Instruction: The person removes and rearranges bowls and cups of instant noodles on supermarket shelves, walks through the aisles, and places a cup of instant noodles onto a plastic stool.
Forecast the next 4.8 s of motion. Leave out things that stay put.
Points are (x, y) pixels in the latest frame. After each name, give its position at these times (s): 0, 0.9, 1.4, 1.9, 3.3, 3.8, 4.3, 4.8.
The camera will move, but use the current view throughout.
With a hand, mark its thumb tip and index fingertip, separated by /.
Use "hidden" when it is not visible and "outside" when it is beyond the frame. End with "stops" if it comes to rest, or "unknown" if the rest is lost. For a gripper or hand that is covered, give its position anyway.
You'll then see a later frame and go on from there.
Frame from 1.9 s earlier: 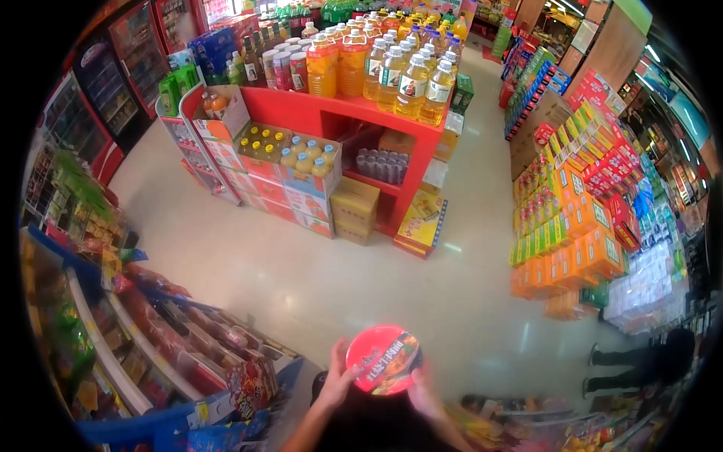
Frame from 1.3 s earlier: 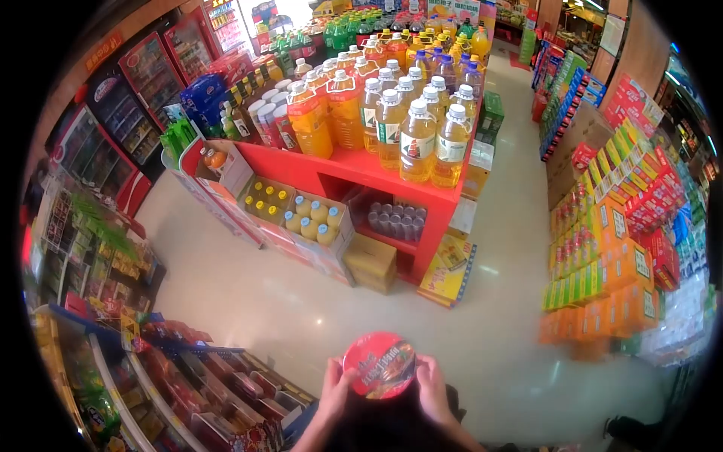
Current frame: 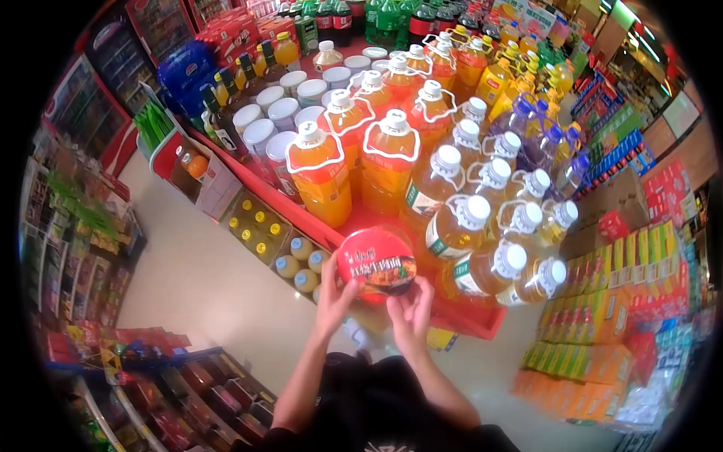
red instant noodle cup: (376, 266) (389, 231) (391, 234) (389, 233) outside outside outside outside
left hand: (360, 282)/(342, 250) (377, 260)/(353, 232) (380, 260)/(359, 242) (376, 251)/(355, 241) outside outside outside unknown
right hand: (389, 303)/(412, 278) (385, 285)/(402, 249) (391, 298)/(408, 258) (397, 306)/(411, 262) outside outside outside unknown

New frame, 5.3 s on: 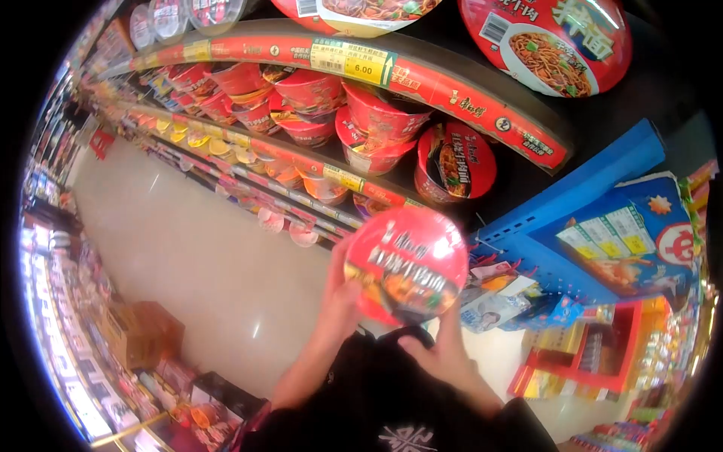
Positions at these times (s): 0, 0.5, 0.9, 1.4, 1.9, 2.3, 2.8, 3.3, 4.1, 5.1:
red instant noodle cup: (406, 267) (469, 182) (455, 172) (454, 166) hidden hidden hidden hidden hidden hidden
left hand: (360, 283)/(361, 241) (426, 184)/(428, 159) (455, 201)/(421, 148) (407, 265)/(387, 219) (360, 373)/(348, 366) (468, 366)/(461, 355) (530, 411)/(526, 404) (561, 417)/(558, 411) outside (616, 440)/(615, 437)
right hand: (406, 334)/(444, 282) (417, 264)/(492, 227) (427, 235)/(495, 206) (402, 347)/(436, 318) (513, 396)/(533, 379) (538, 436)/(548, 434) outside outside outside (611, 449)/(608, 450)

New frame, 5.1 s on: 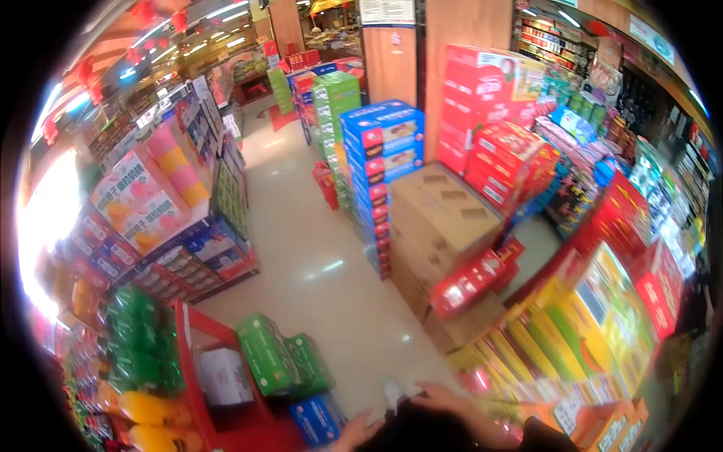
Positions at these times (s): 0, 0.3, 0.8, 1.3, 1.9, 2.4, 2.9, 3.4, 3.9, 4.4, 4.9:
left hand: (383, 421)/(372, 410) (330, 338)/(328, 338) (263, 231)/(261, 232) (265, 176)/(265, 180) (257, 130)/(257, 132) (251, 123)/(252, 125) (241, 126)/(241, 129) (265, 88)/(267, 88) (265, 100)/(268, 100) (268, 104)/(272, 102) (269, 108)/(274, 107)
right hand: (413, 399)/(415, 382) (348, 318)/(352, 303) (295, 223)/(303, 221) (286, 168)/(292, 169) (275, 135)/(280, 135) (270, 121)/(275, 123) (275, 102)/(279, 103) (265, 93)/(270, 93) (278, 71)/(283, 67) (268, 112)/(275, 114) (257, 123)/(260, 127)

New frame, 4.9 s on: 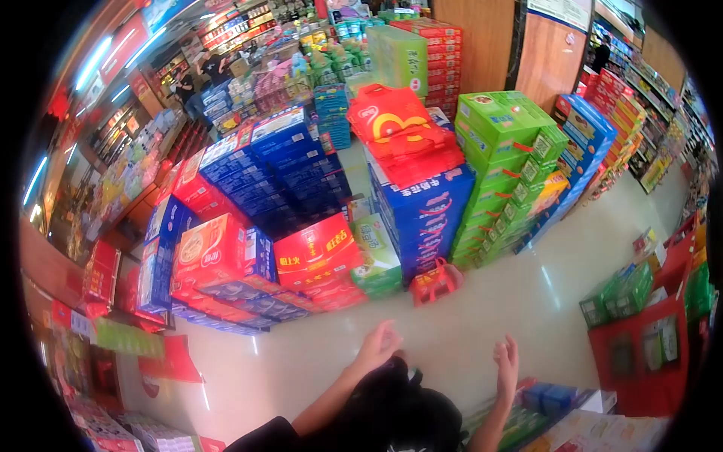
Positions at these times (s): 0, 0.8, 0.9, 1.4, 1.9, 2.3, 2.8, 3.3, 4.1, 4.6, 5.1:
left hand: (399, 341)/(394, 323) (469, 276)/(462, 260) (470, 271)/(462, 254) (488, 272)/(480, 257) (481, 343)/(472, 347) (509, 337)/(498, 326) (571, 308)/(551, 292) (616, 266)/(611, 263) (670, 231)/(669, 229) (673, 211)/(673, 210) (671, 193)/(670, 193)
right hand: (502, 346)/(506, 337) (498, 290)/(501, 280) (494, 277)/(497, 264) (498, 57)/(503, 51) (546, 303)/(543, 294) (575, 320)/(573, 314) (616, 297)/(615, 293) (637, 273)/(637, 272) (669, 241)/(669, 244) (672, 221)/(671, 226) (676, 205)/(675, 210)

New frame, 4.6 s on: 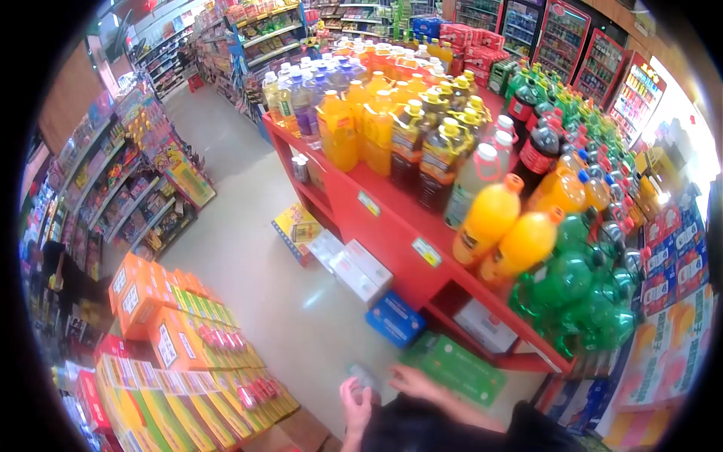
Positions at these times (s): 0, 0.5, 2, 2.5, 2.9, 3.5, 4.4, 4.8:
left hand: (369, 388)/(357, 378) (263, 300)/(258, 294) (189, 157)/(189, 157) (200, 125)/(201, 127) (205, 118)/(206, 119) (200, 103)/(201, 103) (207, 86)/(208, 87) (215, 74)/(217, 74)
right hand: (390, 382)/(391, 370) (300, 298)/(306, 291) (197, 154)/(203, 153) (213, 123)/(218, 123) (215, 118)/(220, 119) (212, 99)/(217, 101) (215, 83)/(218, 82) (218, 63)/(221, 59)

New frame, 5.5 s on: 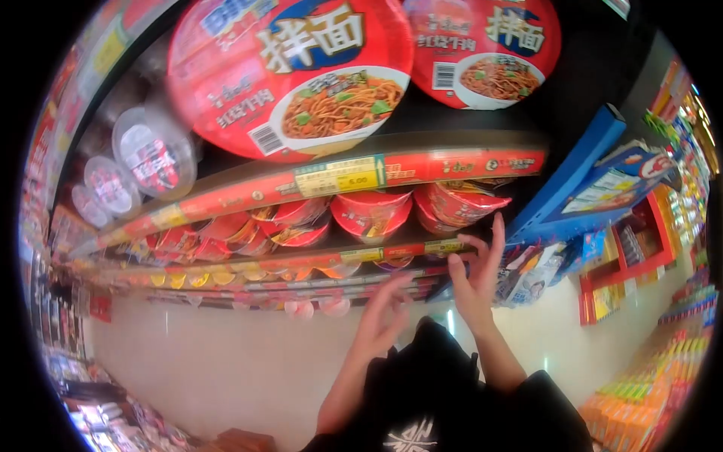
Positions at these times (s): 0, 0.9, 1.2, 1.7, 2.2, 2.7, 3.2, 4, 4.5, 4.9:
red instant noodle cup: (463, 203) (471, 210) (459, 231) (430, 295) (430, 342) (420, 364) (424, 359) (472, 357) (528, 373) (571, 377)
left hand: (410, 308)/(406, 278) (434, 234)/(418, 190) (406, 248)/(409, 210) (392, 313)/(374, 251) (399, 383)/(358, 295) (387, 385)/(379, 337) (389, 369)/(403, 363) (449, 391)/(464, 304) (511, 392)/(519, 332) (572, 371)/(565, 347)
right hand: (454, 257)/(497, 219) (462, 254)/(518, 214) (443, 301)/(513, 257) (468, 352)/(512, 292) (460, 396)/(475, 295) (451, 387)/(478, 354) (461, 369)/(471, 354) (480, 400)/(509, 334) (546, 393)/(555, 357) (590, 391)/(588, 372)

